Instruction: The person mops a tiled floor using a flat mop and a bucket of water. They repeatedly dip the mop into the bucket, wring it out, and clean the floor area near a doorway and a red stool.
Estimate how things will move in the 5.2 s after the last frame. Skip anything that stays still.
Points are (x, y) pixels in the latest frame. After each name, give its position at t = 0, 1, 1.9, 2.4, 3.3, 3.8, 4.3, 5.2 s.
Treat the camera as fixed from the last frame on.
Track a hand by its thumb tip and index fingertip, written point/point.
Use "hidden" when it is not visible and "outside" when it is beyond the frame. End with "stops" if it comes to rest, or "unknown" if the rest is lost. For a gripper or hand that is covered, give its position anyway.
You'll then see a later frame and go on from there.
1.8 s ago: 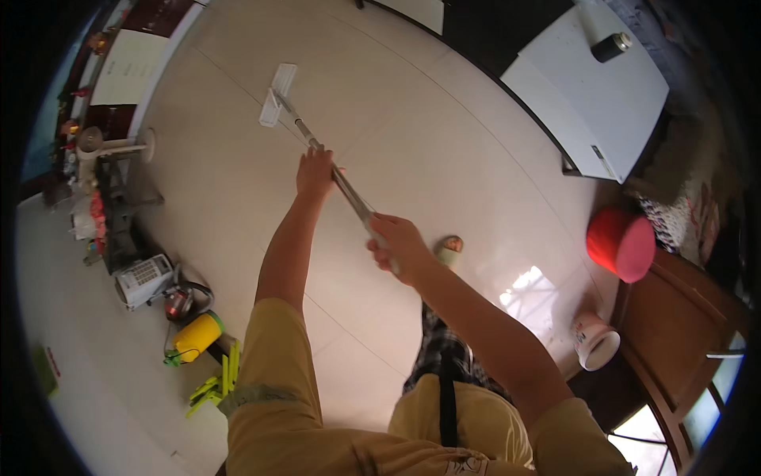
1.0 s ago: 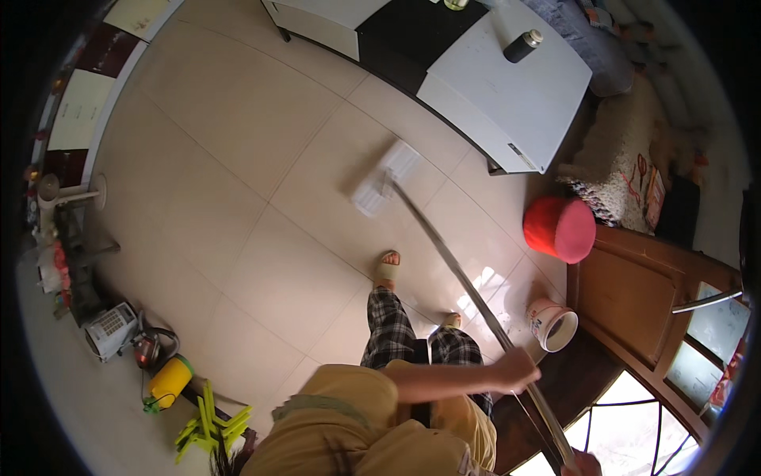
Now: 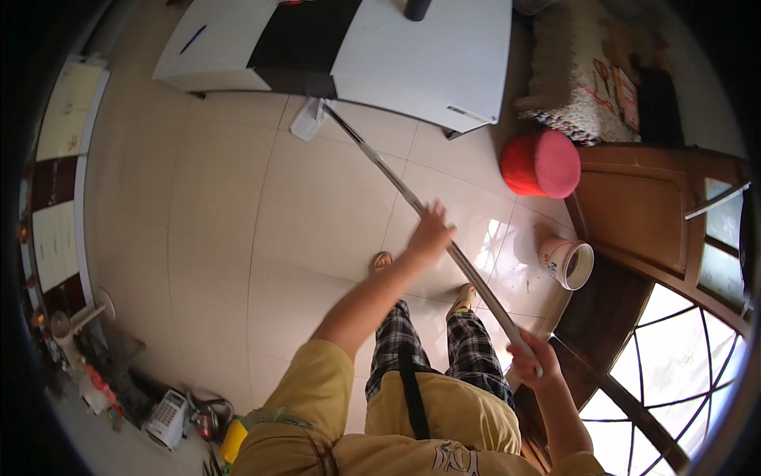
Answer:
flat mop with metal handle: (410, 198) (552, 349) (583, 362) (584, 378) (589, 374) (596, 297) (604, 370) (524, 386)
left hand: (452, 239)/(446, 230) (535, 386)/(538, 389) (557, 381)/(560, 383) (559, 393)/(560, 391) (571, 386)/(572, 385) (566, 286)/(566, 280) (584, 379)/(585, 378) (510, 379)/(511, 380)
right hand: (526, 330)/(512, 327) (574, 475)/(566, 466) (597, 437)/(600, 439) (593, 451)/(583, 444) (610, 454)/(602, 445) (609, 360)/(607, 365) (621, 425)/(619, 427) (575, 419)/(567, 416)

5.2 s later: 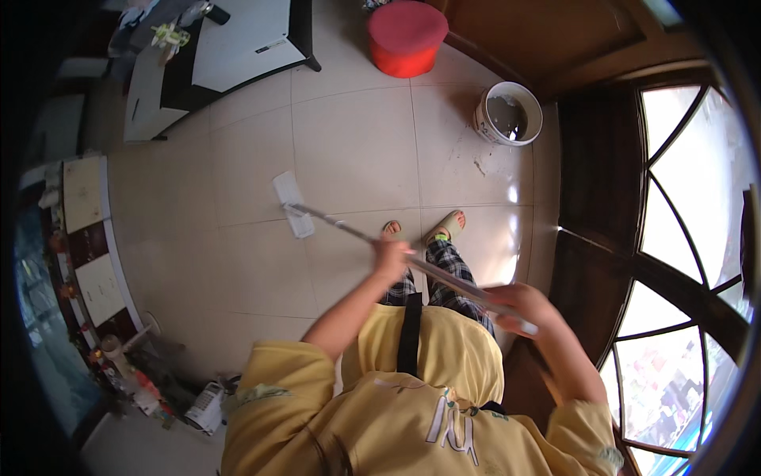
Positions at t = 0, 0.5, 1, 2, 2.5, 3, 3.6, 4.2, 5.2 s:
flat mop with metal handle: (375, 243) (452, 232) (271, 232) (257, 284) (461, 250) (539, 261) (505, 292) (454, 354) (617, 250)
left hand: (406, 256)/(403, 255) (516, 267)/(513, 265) (304, 233)/(303, 232) (280, 277)/(271, 274) (494, 243)/(495, 243) (590, 261)/(586, 259) (553, 284)/(552, 285) (500, 336)/(498, 337) (648, 237)/(647, 239)
right hand: (493, 297)/(482, 294) (611, 380)/(601, 357) (345, 265)/(347, 261) (300, 296)/(307, 290) (600, 262)/(591, 261) (685, 301)/(676, 292) (639, 343)/(634, 330) (599, 376)/(587, 358) (724, 302)/(717, 284)

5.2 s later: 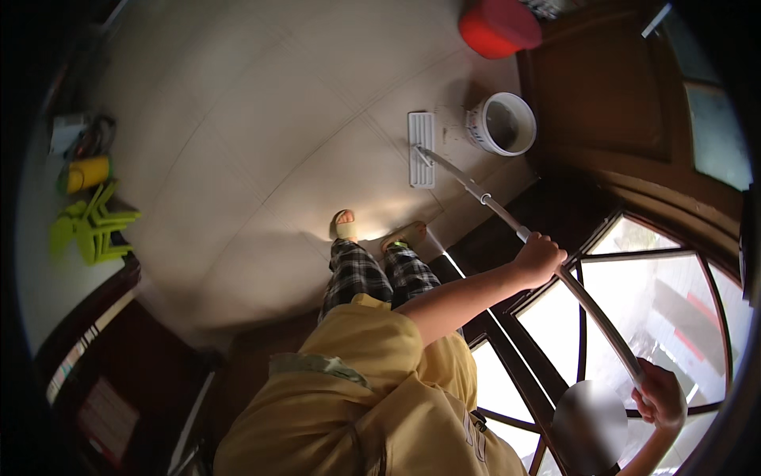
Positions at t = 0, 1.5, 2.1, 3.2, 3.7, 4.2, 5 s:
flat mop with metal handle: (518, 228) (251, 282) (366, 271) (376, 310) (431, 309) (335, 367) (524, 351)
dark wooden door leaf with curved-lattice glass: (490, 402) (490, 402) (490, 402) (490, 402) (490, 402) (490, 402) (427, 423)
left hand: (557, 265)/(554, 266) (306, 287)/(299, 287) (401, 251)/(399, 252) (418, 288)/(419, 294) (482, 305)/(483, 303) (358, 351)/(361, 353) (437, 405)/(429, 398)
right hand: (643, 385)/(634, 364) (383, 364)/(375, 340) (510, 291)/(501, 285) (517, 355)/(518, 342) (577, 452)/(577, 424) (436, 416)/(431, 395) (585, 367)/(579, 359)

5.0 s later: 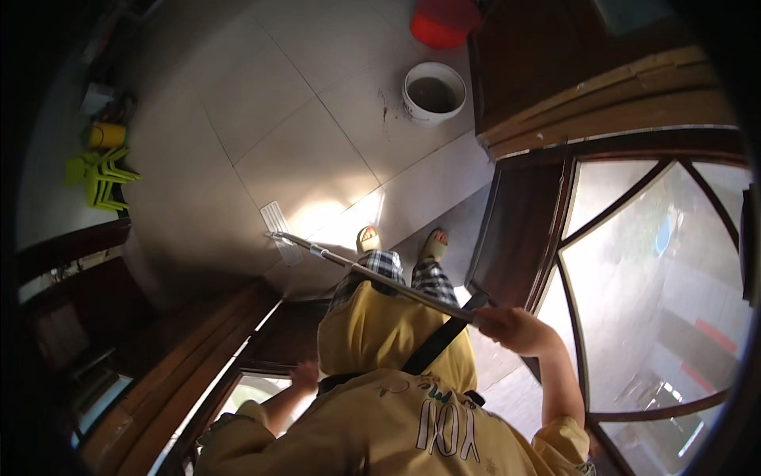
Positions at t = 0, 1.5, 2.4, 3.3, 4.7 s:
flat mop with metal handle: (354, 267) (403, 306) (374, 307) (361, 309) (396, 273)
dark wooden door leaf with curved-lattice glass: (271, 369) (311, 391) stops
left hand: (318, 376)/(312, 366) (364, 325)/(373, 319) (386, 291)/(387, 292) (360, 292)/(369, 295) (408, 249)/(411, 249)
right hand: (482, 327)/(476, 317) (526, 296)/(516, 298) (475, 335)/(474, 334) (463, 341)/(453, 329) (526, 321)/(516, 308)

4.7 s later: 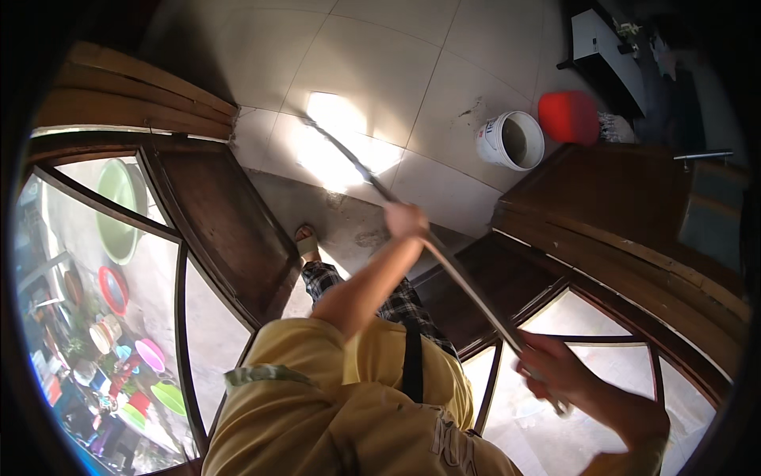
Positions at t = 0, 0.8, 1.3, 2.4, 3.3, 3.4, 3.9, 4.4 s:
flat mop with metal handle: (397, 205) (332, 135) (512, 214) (341, 91) (511, 82) (472, 65) (409, 110) (455, 115)
left hand: (404, 205)/(404, 208) (327, 123)/(328, 126) (537, 241)/(529, 238) (349, 102)/(356, 116) (515, 118)/(504, 117) (464, 102)/(459, 96) (310, 210)/(309, 184) (394, 154)/(386, 154)
right hand: (521, 352)/(507, 335) (391, 217)/(381, 211) (629, 371)/(616, 358) (442, 149)/(430, 156) (544, 207)/(515, 201) (470, 226)/(472, 202) (420, 411)/(392, 413) (441, 424)/(427, 424)

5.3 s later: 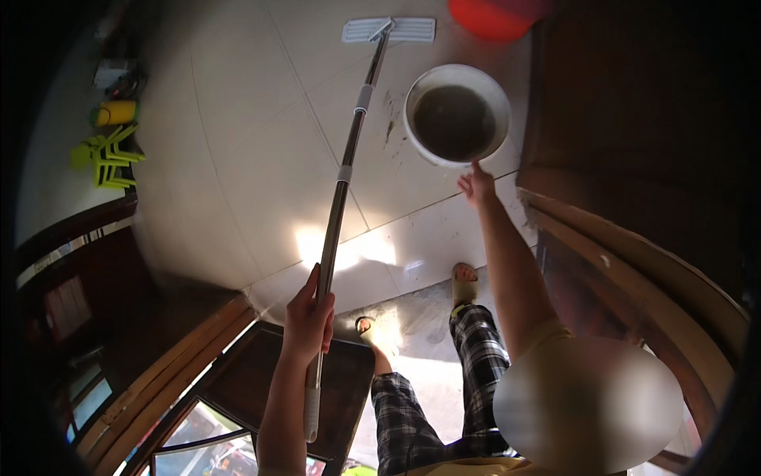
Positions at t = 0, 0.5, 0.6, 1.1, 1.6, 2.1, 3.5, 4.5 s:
flat mop with metal handle: (342, 184) (348, 198) (346, 199) (318, 245) (328, 267) (341, 270) (348, 271) (363, 282)
white plastic bucket: (457, 115) (462, 137) (464, 150) (461, 232) (460, 295) (460, 308) (492, 356) (518, 373)
left hand: (333, 296)/(320, 266) (340, 300)/(327, 273) (338, 300)/(326, 271) (320, 301)/(310, 275) (328, 322)/(318, 299) (336, 322)/(328, 300) (343, 316)/(332, 293) (345, 318)/(343, 310)
right hand: (474, 154)/(468, 166) (470, 178)/(469, 182) (470, 192)/(469, 197) (467, 274)/(464, 280) (472, 336)/(472, 336) (475, 355)/(480, 337) (513, 374)/(516, 377) (534, 386)/(533, 390)

